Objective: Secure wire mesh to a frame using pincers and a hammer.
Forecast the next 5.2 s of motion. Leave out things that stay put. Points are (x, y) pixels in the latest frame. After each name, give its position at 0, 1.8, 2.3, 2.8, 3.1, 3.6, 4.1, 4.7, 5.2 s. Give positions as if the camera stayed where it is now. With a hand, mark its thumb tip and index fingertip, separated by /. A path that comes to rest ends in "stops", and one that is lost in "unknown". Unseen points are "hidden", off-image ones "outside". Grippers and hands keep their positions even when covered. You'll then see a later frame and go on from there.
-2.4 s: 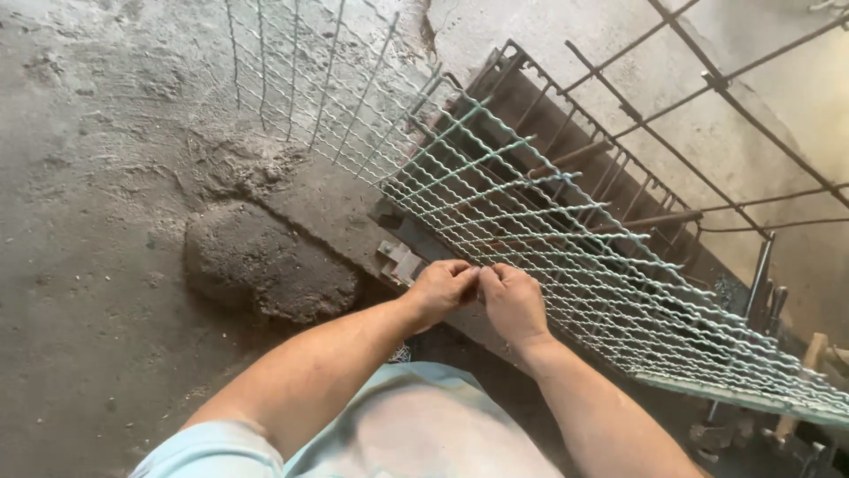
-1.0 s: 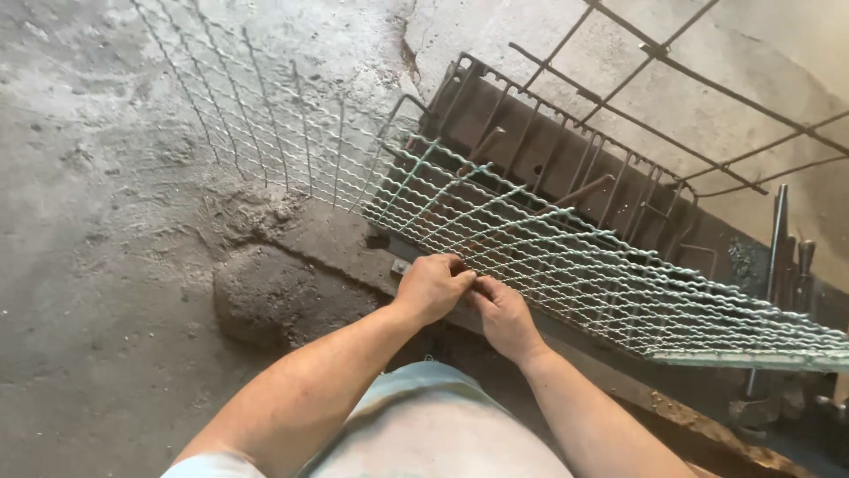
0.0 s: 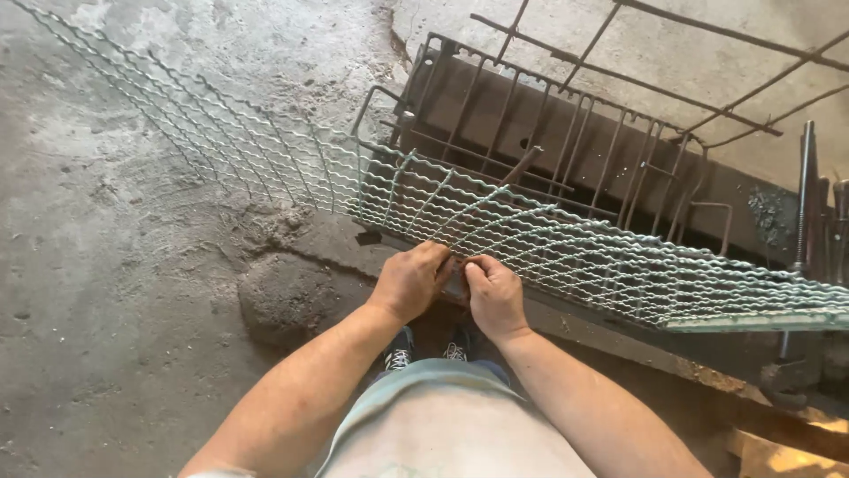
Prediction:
long black steel pincers: hidden outside outside outside outside (546, 401) (462, 380) (448, 382) (427, 340)
right hand: (469, 268)/(461, 266) (608, 411)/(605, 405) outside outside outside (536, 453)/(533, 419) (462, 431)/(465, 401) (460, 415)/(456, 403) (427, 403)/(416, 365)

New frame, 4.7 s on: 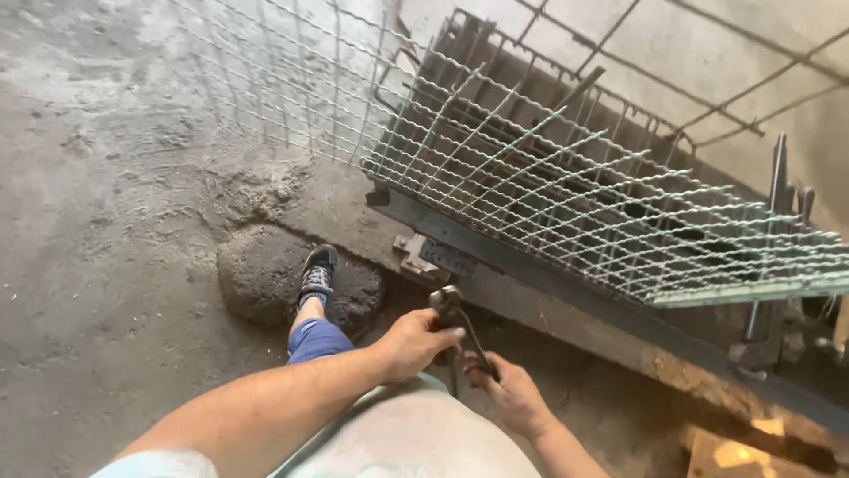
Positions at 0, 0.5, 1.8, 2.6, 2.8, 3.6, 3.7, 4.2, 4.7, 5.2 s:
long black steel pincers: (463, 337) (444, 295) (459, 271) stops
left hand: (463, 332)/(458, 340) (447, 277)/(439, 287) (465, 244)/(460, 252) (469, 241)/(463, 252) (470, 243)/(462, 252) (471, 242)/(458, 253) (471, 241)/(458, 253) (470, 240)/(466, 250) (480, 231)/(478, 258) (487, 232)/(472, 252)
right hand: (471, 371)/(466, 361) (439, 358)/(428, 323) (442, 299)/(448, 292) (445, 297)/(445, 292) (443, 294)/(442, 296) (445, 300)/(441, 299) (446, 300)/(442, 301) (447, 299)/(446, 304) (441, 317)/(466, 303) (454, 330)/(432, 327)

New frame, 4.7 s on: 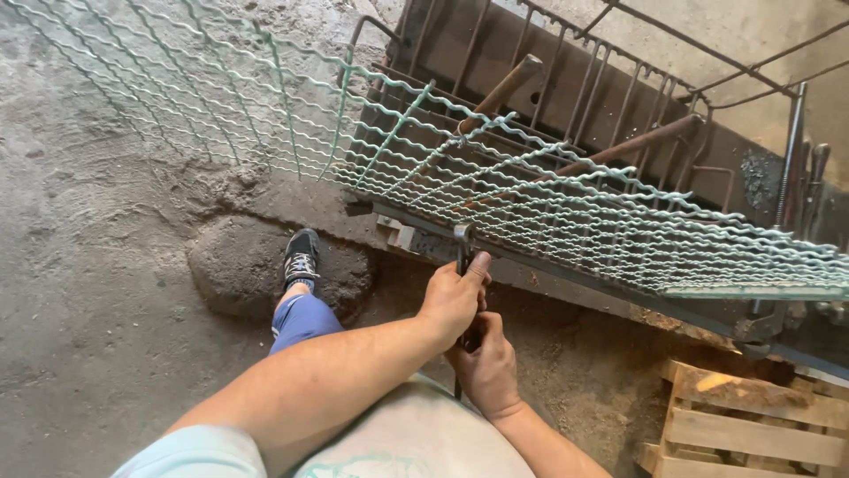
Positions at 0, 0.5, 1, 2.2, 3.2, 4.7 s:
left hand: (486, 253)/(484, 282) (494, 255)/(480, 282) (500, 268)/(493, 288) (490, 294)/(488, 319) (490, 311)/(486, 324) (493, 290)/(486, 297)
right hand: (446, 343)/(473, 325) (465, 365)/(438, 354) (453, 376)/(456, 372) (451, 388)/(443, 393) (453, 392)/(430, 386) (448, 335)/(459, 317)

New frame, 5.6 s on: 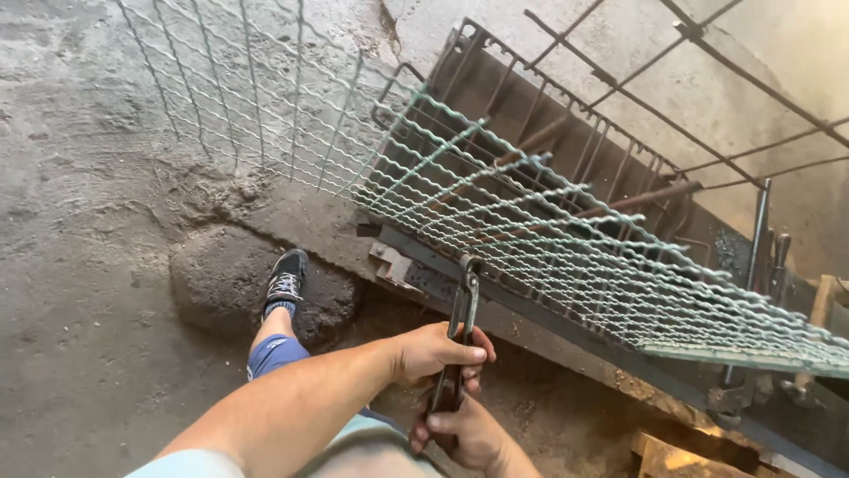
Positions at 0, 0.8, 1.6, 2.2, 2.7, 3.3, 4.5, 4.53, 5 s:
long black steel pincers: (456, 345) (459, 338) (453, 346) (455, 346) (454, 349) (472, 336) (471, 346) (465, 345) (372, 321)
left hand: (484, 356)/(488, 358) (480, 360)/(487, 344) (482, 342)/(477, 355) (479, 341)/(494, 340) (480, 344)/(484, 358) (501, 332)/(489, 341) (490, 337)/(499, 345) (484, 338)/(494, 343) (382, 335)/(382, 343)
right hand: (426, 424)/(419, 412) (425, 412)/(432, 410) (427, 423)/(422, 409) (439, 410)/(422, 398) (431, 413)/(420, 412) (450, 397)/(472, 370) (451, 410)/(486, 374) (448, 410)/(478, 377) (462, 361)/(458, 341)

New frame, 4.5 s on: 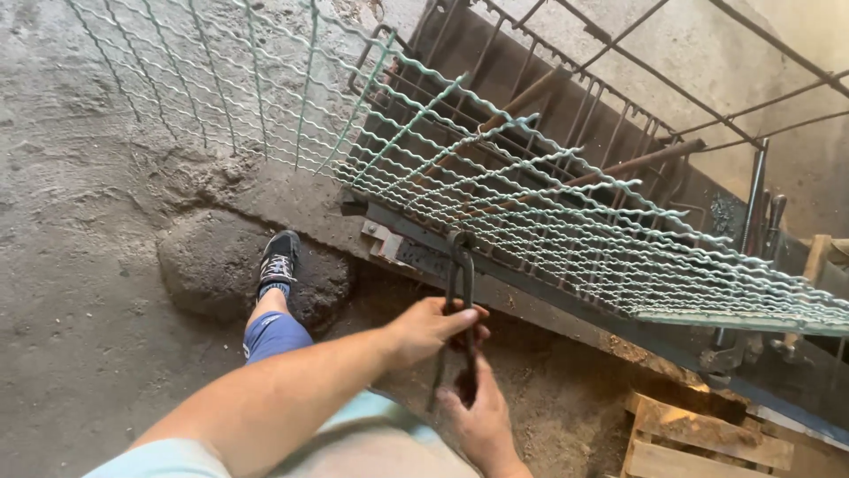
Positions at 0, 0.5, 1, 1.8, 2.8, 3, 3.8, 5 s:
long black steel pincers: (456, 321) (361, 301) (332, 305) (341, 310) (333, 312) (332, 324) (382, 336) (377, 273)
left hand: (475, 313)/(485, 318) (372, 314)/(373, 322) (339, 315)/(342, 325) (350, 321)/(349, 335) (344, 324)/(326, 340) (342, 336)/(326, 356) (411, 335)/(413, 343) (372, 285)/(378, 271)
right hand: (440, 387)/(471, 351) (453, 338)/(448, 317) (457, 250)/(444, 247) (428, 228)/(412, 227) (441, 252)/(434, 236) (446, 246)/(434, 240) (419, 368)/(412, 343) (427, 244)/(413, 241)

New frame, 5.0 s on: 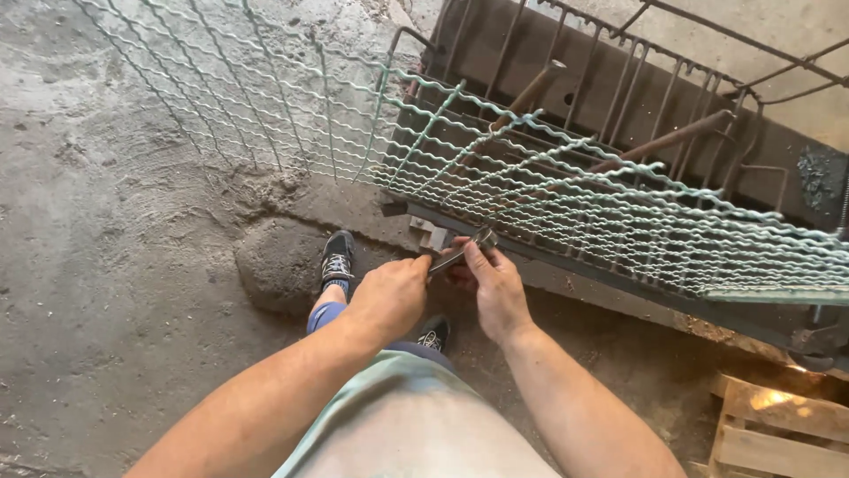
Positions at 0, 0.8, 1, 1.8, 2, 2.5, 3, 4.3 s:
left hand: (419, 284)/(424, 270) (422, 268)/(425, 254) (423, 267)/(426, 254) (403, 293)/(388, 291) (408, 289)/(392, 292) (406, 300)/(400, 304) (403, 292)/(408, 274) (422, 306)/(421, 283)
right hand: (467, 243)/(453, 240) (473, 229)/(461, 225) (474, 230)/(462, 224) (475, 232)/(464, 229) (474, 232)/(463, 231) (475, 241)/(469, 241) (469, 245)/(463, 238) (478, 239)/(474, 233)

